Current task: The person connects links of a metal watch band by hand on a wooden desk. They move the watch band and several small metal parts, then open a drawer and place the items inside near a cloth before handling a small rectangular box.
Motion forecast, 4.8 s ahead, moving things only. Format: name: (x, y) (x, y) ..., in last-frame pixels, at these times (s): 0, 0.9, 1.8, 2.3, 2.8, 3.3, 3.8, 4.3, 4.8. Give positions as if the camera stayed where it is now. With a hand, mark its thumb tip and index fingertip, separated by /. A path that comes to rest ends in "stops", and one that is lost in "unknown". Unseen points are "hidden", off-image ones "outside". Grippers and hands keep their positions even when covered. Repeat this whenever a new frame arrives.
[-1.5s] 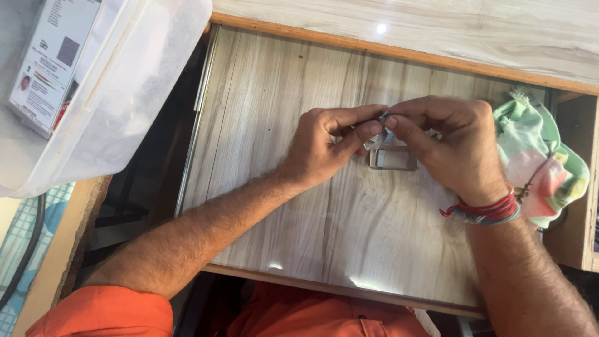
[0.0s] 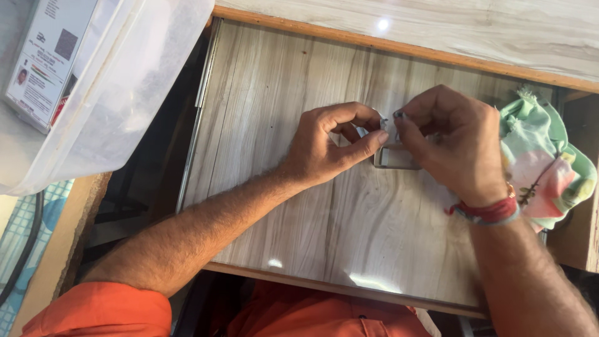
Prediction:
silver metal strip: (384, 124) (378, 115) (387, 134) (384, 128) (382, 131) (384, 129) (383, 131) (384, 132) (408, 153)
left hand: (382, 138)/(379, 129) (373, 126)/(380, 122) (380, 139)/(387, 139) (376, 134)/(387, 129) (378, 137)/(388, 138) (380, 139)/(387, 135) (379, 137)/(390, 136) (381, 139)/(384, 132) (380, 146)/(373, 140)
right hand: (401, 119)/(408, 114) (388, 134)/(389, 119) (391, 150)/(395, 122) (389, 143)/(389, 115) (387, 144)/(389, 113) (391, 143)/(390, 113) (387, 144)/(388, 113) (384, 137)/(395, 121) (412, 163)/(410, 139)

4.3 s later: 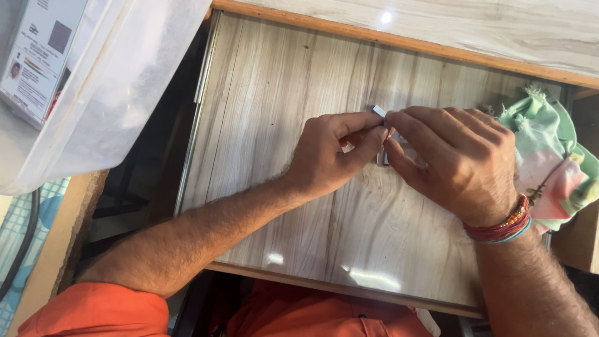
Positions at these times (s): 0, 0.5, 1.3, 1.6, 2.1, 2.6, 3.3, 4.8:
small clear rectangular box: (390, 156) (390, 156) (390, 156) (390, 156) (405, 154) (405, 149) (406, 152) (404, 155)
silver metal strip: (387, 130) (411, 152) (403, 156) (403, 156) (399, 154) (398, 151) (396, 150) (396, 156)
left hand: (383, 137)/(387, 131) (383, 145)/(375, 138) (370, 179)/(358, 169) (373, 176)/(363, 164) (377, 175)/(373, 155) (377, 175)/(375, 153) (385, 164)/(383, 148) (393, 173)/(383, 147)
right hand: (387, 135)/(399, 119) (415, 162)/(413, 138) (408, 173)/(404, 143) (428, 170)/(424, 157) (420, 171)/(407, 158) (422, 164)/(409, 145) (402, 157)/(408, 143) (405, 156)/(409, 142)

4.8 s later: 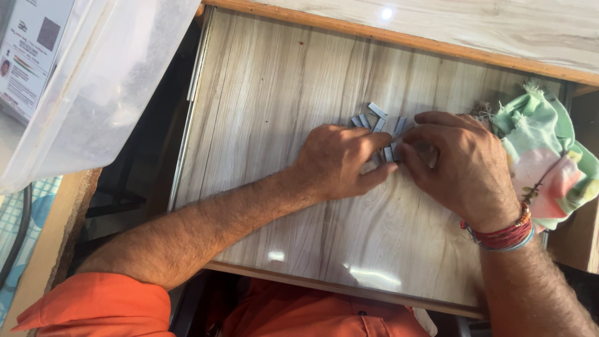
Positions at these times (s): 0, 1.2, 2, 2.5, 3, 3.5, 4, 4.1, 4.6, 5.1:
left hand: (393, 170)/(383, 143) (387, 158)/(383, 144) stops
right hand: (405, 152)/(410, 138) (400, 154)/(402, 136) (393, 163)/(405, 138) (396, 160)/(403, 139) (392, 159)/(403, 141) (393, 163)/(408, 148) (400, 161)/(406, 144) (399, 162)/(407, 145) (397, 161)/(410, 148) (405, 163)/(417, 152)

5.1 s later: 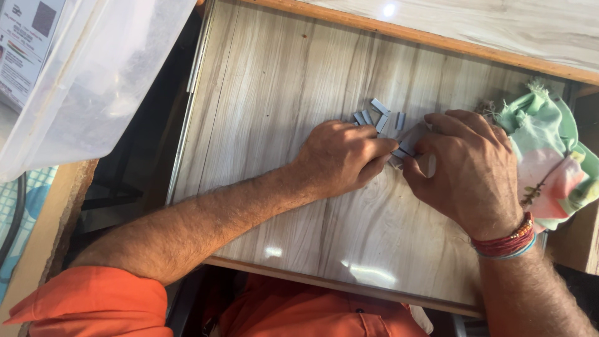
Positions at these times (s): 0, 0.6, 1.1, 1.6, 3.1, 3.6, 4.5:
silver metal strip: hidden hidden hidden hidden hidden (363, 97) (366, 78)
left hand: (386, 157)/(387, 148) (387, 159)/(388, 148) (386, 161)/(387, 148) (387, 159)/(386, 149) (387, 145)/(396, 137) (359, 98)/(362, 92) (363, 93)/(377, 79)
right hand: (408, 162)/(420, 151) (400, 160)/(411, 141) (399, 160)/(413, 142) (426, 154)/(425, 138) (441, 135)/(433, 123) (395, 116)/(406, 110) (370, 76)/(382, 95)

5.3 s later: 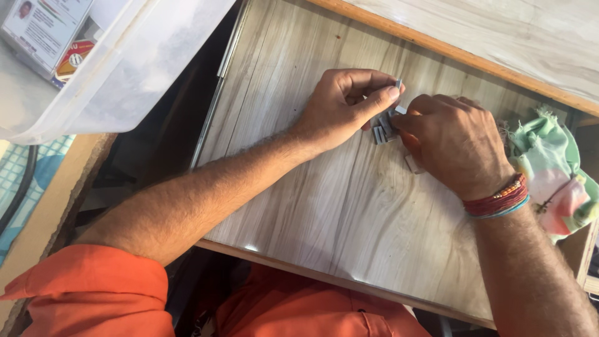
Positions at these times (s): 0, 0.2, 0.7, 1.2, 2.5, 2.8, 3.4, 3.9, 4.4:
small clear rectangular box: (416, 164) (416, 164) (416, 164) (416, 164) (416, 164) (416, 164) (416, 164) (425, 156) (427, 156)
silver metal strip: (399, 85) (397, 87) (402, 102) (407, 108) (376, 98) (374, 99) (371, 104) stops
silver metal strip: (394, 116) (393, 117) (422, 115) (417, 111) (458, 140) (439, 145) (438, 148) stops
left hand: (395, 95)/(400, 93) (394, 94)/(399, 95) (398, 114)/(403, 109) (401, 119)/(408, 112) (377, 104)/(371, 102) (374, 106)/(366, 104) (369, 110)/(364, 105) (377, 117)/(375, 102) (395, 167)/(403, 143)
right hand: (405, 133)/(397, 124) (400, 130)/(396, 123) (422, 126)/(432, 120) (415, 122)/(425, 112) (468, 150)/(473, 139) (444, 153)/(452, 141) (442, 158)/(446, 149) stops

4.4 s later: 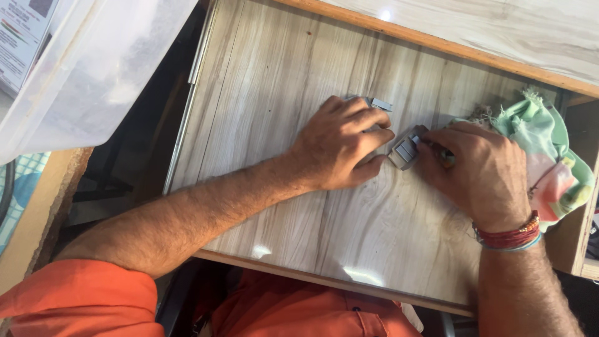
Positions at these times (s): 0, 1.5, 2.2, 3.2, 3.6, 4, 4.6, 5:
silver metal strip: (416, 139) (416, 138) (414, 142) (412, 141) (412, 141) (416, 148) (409, 157) hidden
silver metal strip: (382, 105) (382, 105) (382, 105) (391, 93) (383, 105) (386, 110) (392, 119) (398, 133)
left hand: (379, 161)/(385, 136) (383, 170)/(396, 141) (384, 172)/(397, 142) (386, 118)/(387, 83) (382, 115)/(386, 98) (384, 121)/(387, 103) (391, 130)/(389, 115) (396, 149)/(398, 130)
right hand: (420, 150)/(427, 137) (431, 143)/(426, 130) (428, 149)/(420, 134) (398, 103)/(397, 96) (435, 103)/(425, 96) (414, 165)/(407, 133) (424, 147)/(440, 116) (406, 149)/(409, 118)

